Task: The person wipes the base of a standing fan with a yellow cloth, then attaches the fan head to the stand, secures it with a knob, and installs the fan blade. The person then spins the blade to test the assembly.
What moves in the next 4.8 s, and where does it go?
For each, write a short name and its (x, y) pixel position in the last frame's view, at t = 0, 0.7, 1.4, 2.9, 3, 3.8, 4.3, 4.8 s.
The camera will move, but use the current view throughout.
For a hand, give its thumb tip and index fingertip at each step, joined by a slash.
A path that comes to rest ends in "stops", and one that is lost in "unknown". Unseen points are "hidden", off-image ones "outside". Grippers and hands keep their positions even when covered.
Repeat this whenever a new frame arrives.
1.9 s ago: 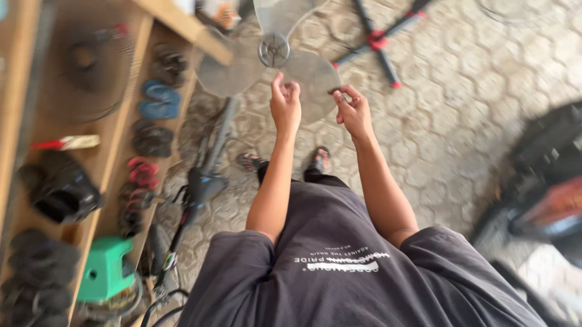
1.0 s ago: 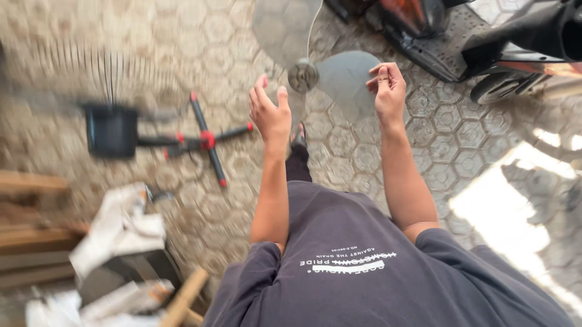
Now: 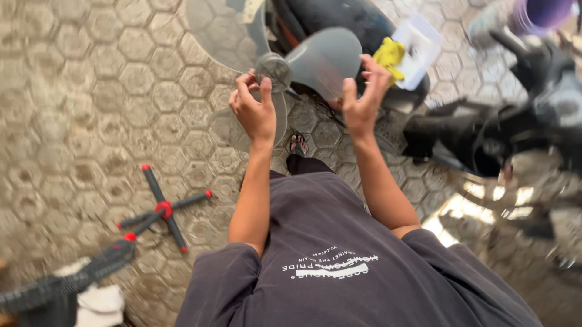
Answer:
translucent grey three-bladed fan blade: (273, 71) (31, 75) outside outside outside (78, 221) (40, 229) (30, 235)
left hand: (268, 77)/(255, 73) (53, 88)/(40, 100) (24, 224)/(2, 247) outside outside (67, 205)/(64, 216) (44, 231)/(35, 239) (41, 234)/(30, 247)
right hand: (349, 80)/(362, 62) (87, 103)/(24, 57) (23, 203)/outside outside (3, 177)/outside (91, 215)/(78, 221) (63, 221)/(44, 230) (51, 235)/(18, 235)

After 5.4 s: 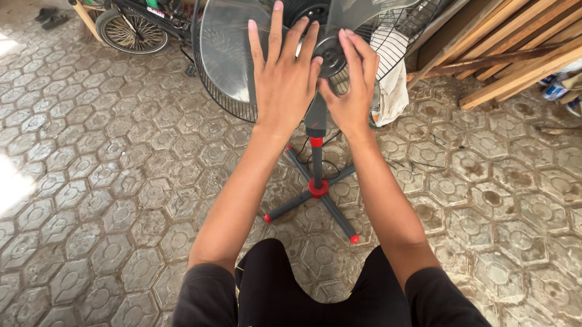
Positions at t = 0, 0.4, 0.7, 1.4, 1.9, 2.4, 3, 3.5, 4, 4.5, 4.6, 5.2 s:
translucent grey three-bladed fan blade: (329, 56) (337, 58) (337, 57) (342, 58) (335, 55) (343, 51) (368, 57) (341, 49) (356, 52) (359, 52) (361, 53) (337, 46)
left hand: (319, 58)/(313, 23) (328, 62)/(324, 27) (329, 74)/(325, 30) (327, 76)/(327, 32) (326, 70)/(329, 31) (337, 79)/(349, 54) (258, 96)/(260, 86) (224, 88)/(201, 54) (229, 93)/(207, 52) stops
right hand: (323, 79)/(341, 34) (329, 78)/(351, 41) (328, 76)/(353, 44) (333, 81)/(361, 49) (327, 75)/(348, 39) (337, 70)/(369, 34) (348, 74)/(385, 45) (319, 65)/(359, 39) (340, 64)/(367, 41) (339, 74)/(368, 40) (338, 71)/(368, 36) (313, 63)/(345, 29)

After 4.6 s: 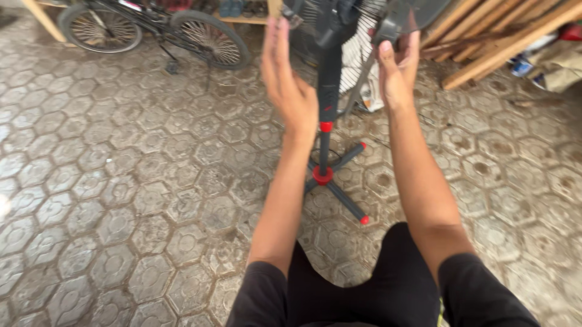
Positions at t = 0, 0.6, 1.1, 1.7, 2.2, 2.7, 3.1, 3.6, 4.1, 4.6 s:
translucent grey three-bladed fan blade: (393, 27) (370, 20) (370, 15) (382, 27) (380, 40) (379, 11) (372, 19) (366, 35) stops
black and red standing fan: (328, 91) (325, 91) (335, 73) (335, 73) (343, 77) (343, 94) (338, 90) (330, 93) stops
left hand: (285, 72)/(280, 22) (279, 73)/(272, 26) (396, 61)/(408, 46) outside outside outside outside outside outside (431, 56)/(392, 11)
right hand: (383, 44)/(407, 9) (353, 38)/outside (358, 43)/(385, 8) (368, 47)/(391, 17) (370, 51)/(387, 46) (353, 29)/(380, 6) (353, 29)/(379, 23) (366, 78)/(382, 60) (468, 23)/outside outside

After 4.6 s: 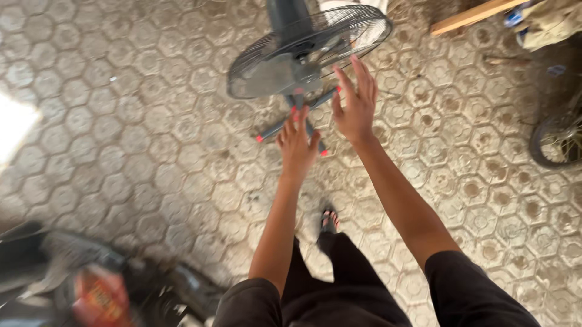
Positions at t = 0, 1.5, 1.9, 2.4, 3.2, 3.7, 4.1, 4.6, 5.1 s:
left hand: (319, 132)/(304, 106) (305, 124)/(303, 113) (313, 113)/(308, 101) (315, 95)/(311, 81) (313, 94)/(310, 81) (311, 123)/(313, 110) (299, 154)/(293, 135) (124, 122)/(116, 100) (30, 24)/outside
right hand: (337, 94)/(337, 70) (324, 114)/(325, 100) (324, 111)/(326, 98) (324, 106)/(326, 91) (323, 109)/(325, 93) (320, 118)/(325, 103) (314, 147)/(315, 127) (150, 113)/(135, 92) (63, 23)/outside

